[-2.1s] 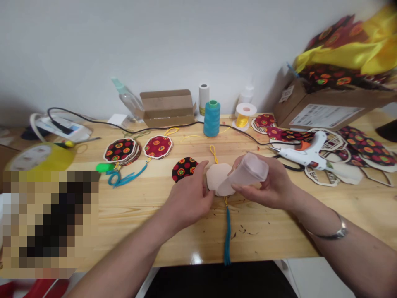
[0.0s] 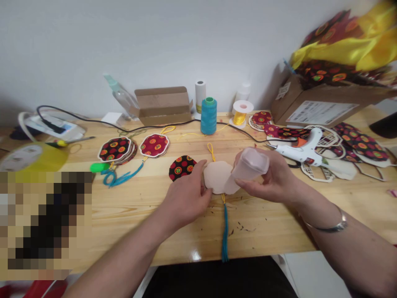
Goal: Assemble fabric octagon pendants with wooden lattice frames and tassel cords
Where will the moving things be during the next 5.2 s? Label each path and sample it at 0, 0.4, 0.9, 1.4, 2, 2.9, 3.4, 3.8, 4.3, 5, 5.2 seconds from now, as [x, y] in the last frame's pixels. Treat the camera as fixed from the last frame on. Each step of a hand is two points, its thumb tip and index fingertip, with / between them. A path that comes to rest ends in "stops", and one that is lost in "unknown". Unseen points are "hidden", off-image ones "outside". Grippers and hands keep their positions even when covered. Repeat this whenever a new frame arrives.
translucent plastic glue bottle: [246, 170] [249, 154] [249, 155] [244, 162] [245, 160] [250, 150] [238, 157] [259, 145] [271, 123] [262, 128] [250, 129]
black patterned fabric octagon: [182, 168] [182, 168] [182, 168] [182, 168] [182, 168] [182, 168] [182, 168] [182, 168] [189, 170] [191, 178] [190, 182]
left hand: [209, 188]/[205, 162] [208, 188]/[205, 162] [208, 187]/[206, 163] [207, 188]/[205, 163] [208, 188]/[206, 163] [207, 188]/[205, 162] [208, 187]/[205, 162] [207, 188]/[205, 163] [182, 159]/[182, 151] [175, 166]/[180, 166] [176, 164]/[180, 167]
right hand: [238, 180]/[242, 175] [238, 163]/[244, 159] [237, 163]/[245, 162] [233, 173]/[239, 165] [234, 171]/[240, 166] [238, 156]/[245, 153] [227, 168]/[234, 158] [244, 150]/[251, 145] [258, 143]/[272, 115] [252, 136]/[260, 123] [240, 135]/[246, 125]

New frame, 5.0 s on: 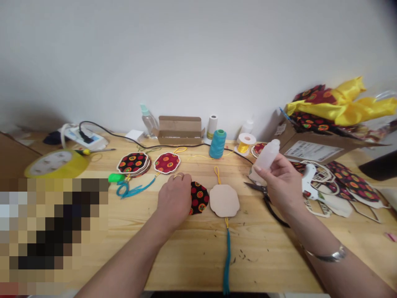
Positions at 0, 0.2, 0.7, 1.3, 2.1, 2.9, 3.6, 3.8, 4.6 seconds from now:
translucent plastic glue bottle: [265, 161] [255, 159] [246, 152] stops
black patterned fabric octagon: [197, 198] [197, 202] [199, 206] [204, 190] [228, 183] [225, 182] [227, 179] [226, 180] [227, 198]
left hand: [186, 184]/[189, 185] [187, 182]/[189, 185] [191, 186]/[191, 188] [193, 174]/[192, 180] [219, 176]/[219, 181] [217, 180]/[216, 182] [221, 180]/[219, 181] [220, 182]/[219, 183] [222, 197]/[216, 200]
right hand: [256, 166]/[263, 155] [246, 163]/[251, 155] [238, 156]/[243, 152] [230, 179]/[226, 173] [239, 176]/[240, 182] [245, 166]/[238, 184] [239, 174]/[239, 182] [239, 174]/[238, 182] [236, 192]/[243, 197]

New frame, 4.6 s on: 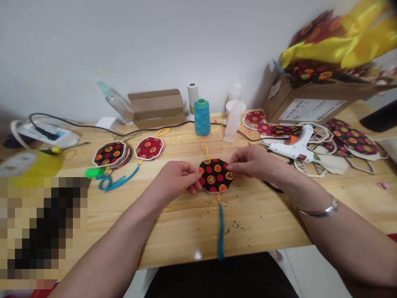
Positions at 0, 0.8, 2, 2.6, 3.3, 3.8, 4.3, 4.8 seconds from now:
left hand: [208, 176]/[203, 179] [202, 178]/[200, 184] [201, 178]/[196, 181] [206, 172]/[203, 159] [207, 171]/[203, 154] stops
right hand: [224, 168]/[232, 172] [225, 169]/[232, 173] [227, 169]/[230, 173] [231, 159]/[227, 155] [224, 168]/[222, 157] stops

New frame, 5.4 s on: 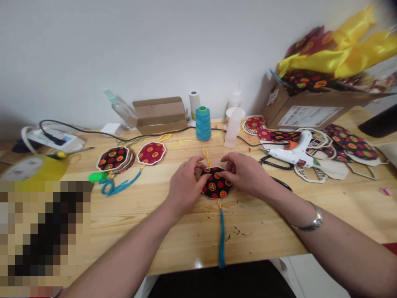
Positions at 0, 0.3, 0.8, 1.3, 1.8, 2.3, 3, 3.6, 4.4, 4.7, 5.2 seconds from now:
left hand: [207, 174]/[205, 159] [207, 173]/[204, 158] [205, 171]/[204, 158] [206, 170]/[204, 158] [207, 172]/[205, 158] [205, 165]/[202, 158] [208, 167]/[205, 165] [204, 164]/[201, 160] [214, 172]/[214, 173] [219, 173]/[215, 178] [211, 167]/[209, 173]
right hand: [221, 173]/[221, 164] [222, 172]/[221, 163] [222, 172]/[222, 164] [222, 171]/[221, 164] [222, 171]/[222, 164] [225, 162]/[219, 156] [225, 170]/[216, 162] [231, 166]/[223, 155] [228, 181]/[214, 177] stops

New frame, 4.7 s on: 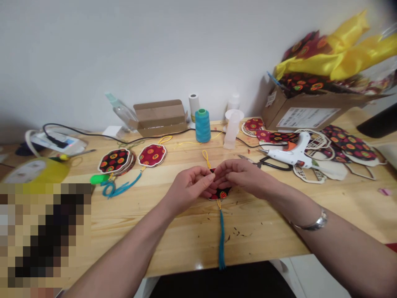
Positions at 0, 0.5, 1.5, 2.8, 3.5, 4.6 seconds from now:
left hand: [218, 175]/[214, 179] [211, 169]/[208, 174] [212, 186]/[211, 181] [211, 185]/[212, 182] [209, 180]/[212, 182] [207, 184]/[213, 182]
right hand: [228, 183]/[214, 177] [227, 183]/[215, 177] [234, 172]/[226, 166] [234, 184]/[218, 184] [235, 185]/[224, 186] [227, 180]/[219, 174]

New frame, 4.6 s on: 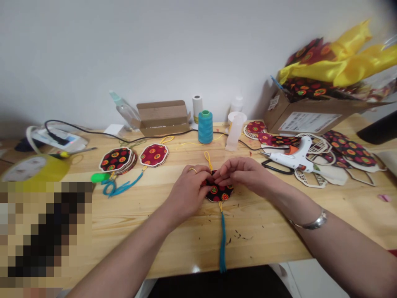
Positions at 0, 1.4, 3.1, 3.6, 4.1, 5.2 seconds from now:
wooden lattice frame: [310, 178] [310, 178] [310, 178] [310, 178] [310, 178] [322, 191]
left hand: [209, 185]/[214, 183] [206, 186]/[209, 182] [199, 169]/[202, 178] [198, 165]/[205, 169] [199, 164]/[203, 167] [199, 167]/[206, 166]

